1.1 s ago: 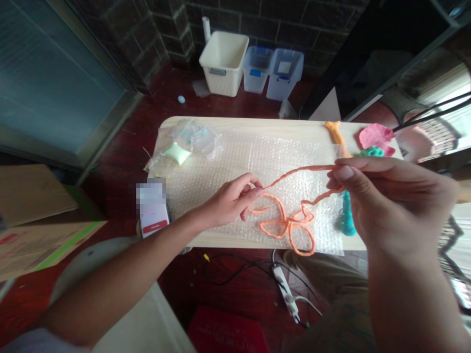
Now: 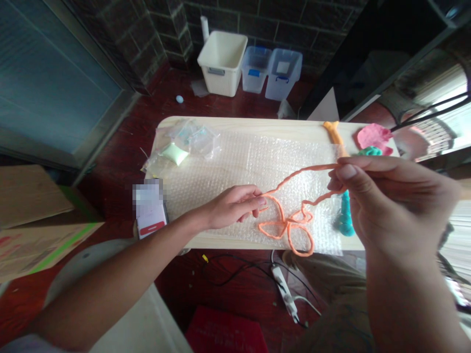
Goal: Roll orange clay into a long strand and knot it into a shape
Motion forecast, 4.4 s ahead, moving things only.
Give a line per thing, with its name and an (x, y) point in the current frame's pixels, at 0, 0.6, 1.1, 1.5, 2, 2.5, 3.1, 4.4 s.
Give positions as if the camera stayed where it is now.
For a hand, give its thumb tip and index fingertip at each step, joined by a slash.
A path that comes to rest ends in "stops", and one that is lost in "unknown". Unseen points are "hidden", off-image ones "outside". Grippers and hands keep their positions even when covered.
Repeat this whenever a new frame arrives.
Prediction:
orange clay strand: (293, 214) (291, 217) (281, 219) (276, 212) (272, 210) (280, 219) (282, 239) hidden
left hand: (268, 200)/(264, 210) (256, 197)/(255, 173) (275, 198)/(275, 191) (260, 175)/(260, 173) (240, 165)/(242, 162) (212, 187)/(212, 183) (244, 203)/(244, 184) (271, 230)/(263, 210)
right hand: (335, 169)/(344, 161) (306, 192)/(313, 176) (275, 198)/(269, 189) (275, 212)/(272, 193) (280, 205)/(275, 204) (293, 206)/(295, 206) (337, 214)/(346, 202) unknown

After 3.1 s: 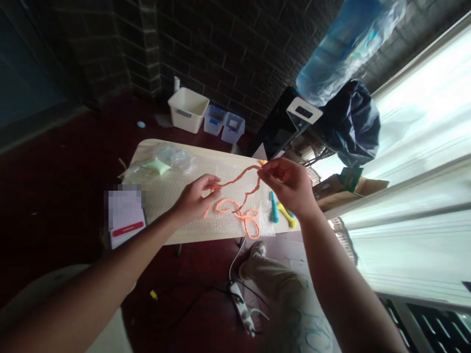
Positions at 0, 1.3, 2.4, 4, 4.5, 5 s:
orange clay strand: (243, 201) (306, 130) (265, 185) (270, 166) (282, 137) (281, 124)
left hand: (221, 191)/(219, 183) (235, 213)/(229, 204) (283, 157)/(271, 167) (306, 125)/(288, 117) (346, 65)/(326, 62) (187, 180)/(197, 182)
right hand: (258, 172)/(261, 174) outside (306, 140)/(307, 137) (297, 123)/(298, 119) (299, 83)/(304, 67) unknown

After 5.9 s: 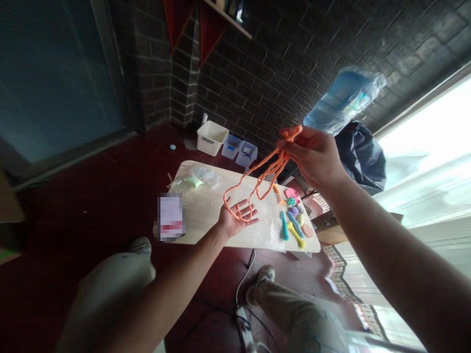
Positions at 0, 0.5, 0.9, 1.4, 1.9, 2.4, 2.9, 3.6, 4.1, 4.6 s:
orange clay strand: (266, 176) (247, 199) (249, 209) (241, 208) (243, 211) (255, 221) (254, 217) (242, 215) (255, 218) hidden
left hand: (231, 198)/(246, 200) (225, 188)/(237, 192) (244, 200)/(247, 198) (234, 191)/(245, 199) (241, 196)/(243, 200) (262, 219)/(254, 213) (253, 210)/(253, 212) (238, 201)/(243, 203) (255, 208)/(255, 199) (247, 203)/(253, 211)
right hand: (278, 144)/(282, 135) (261, 173)/(265, 167) (258, 179)/(258, 173) (237, 214)/(229, 209) (245, 224)/(256, 199) (273, 216)/(264, 210) (252, 210)/(255, 205) (263, 214)/(270, 197) (261, 207)/(254, 199) (247, 214)/(242, 213)

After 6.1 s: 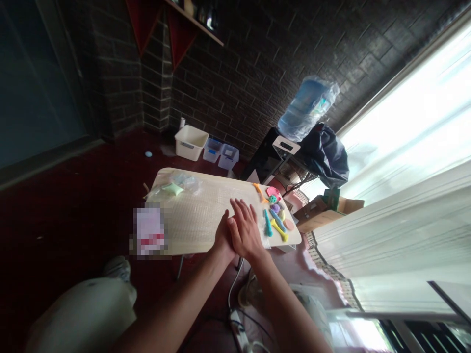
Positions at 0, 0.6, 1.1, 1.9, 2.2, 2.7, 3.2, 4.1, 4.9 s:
orange clay strand: hidden (251, 227) (246, 229) (264, 228) (278, 223) (280, 206) (271, 202) stops
left hand: (233, 208)/(242, 208) (249, 220)/(249, 217) (241, 213)/(244, 217) unknown
right hand: (231, 219)/(230, 201) (253, 215)/(239, 212) (249, 216)/(237, 220) (268, 218)/(260, 219) (283, 215)/(276, 214) (279, 201)/(279, 202) (267, 205)/(267, 200) (263, 210)/(264, 204) (242, 216)/(240, 214)

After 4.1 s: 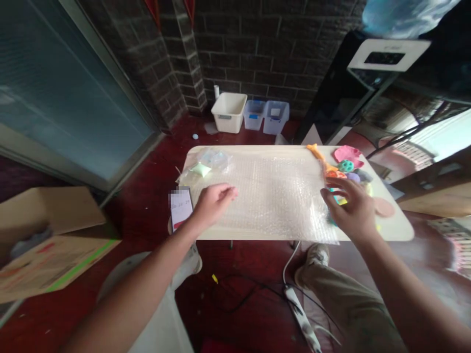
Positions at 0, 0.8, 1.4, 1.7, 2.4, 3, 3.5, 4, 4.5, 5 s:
pale green clay packet: (200, 170) (204, 171) (259, 211) (262, 209) (258, 218) (260, 210) (262, 205) (272, 208) (272, 206) (265, 202)
left hand: (233, 188)/(234, 197) (196, 163)/(193, 169) (248, 203)/(249, 209) (255, 205)/(251, 212) (258, 216)/(253, 225) (257, 206)/(254, 216) (266, 204)/(261, 214) (276, 209)/(271, 218) (276, 206)/(271, 216) (266, 205)/(263, 211)
right hand: (322, 191)/(324, 180) (284, 200)/(282, 195) (256, 209)/(255, 209) (259, 205)/(253, 203) (265, 220)/(265, 211) (255, 214)/(253, 198) (264, 207)/(258, 193) (275, 210)/(267, 196) (275, 208)/(267, 194) (267, 214)/(271, 205)

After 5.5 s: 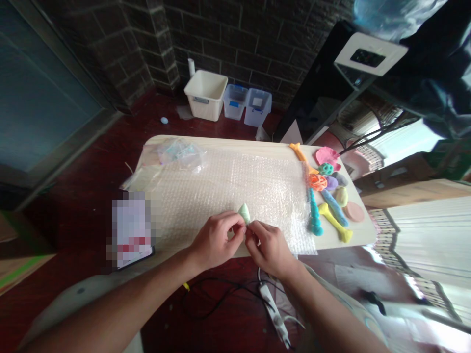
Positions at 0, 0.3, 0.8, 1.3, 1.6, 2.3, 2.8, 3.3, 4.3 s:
pale green clay packet: (244, 214) (245, 213) (246, 212) (244, 215) (241, 215) (248, 233) (240, 230) (240, 228) (237, 224)
left hand: (244, 227)/(242, 236) (244, 225)/(240, 235) (244, 226)/(239, 235) (237, 221)/(234, 232) (240, 228)/(237, 238) (257, 248)/(256, 224) (254, 246)/(250, 222) (250, 239)/(250, 218) (242, 233)/(249, 206)
right hand: (248, 235)/(251, 242) (247, 232)/(252, 242) (250, 232)/(254, 243) (253, 228)/(256, 237) (248, 231)/(255, 241) (257, 226)/(260, 246) (266, 226)/(266, 235) (261, 231)/(251, 226) (252, 234)/(244, 215)

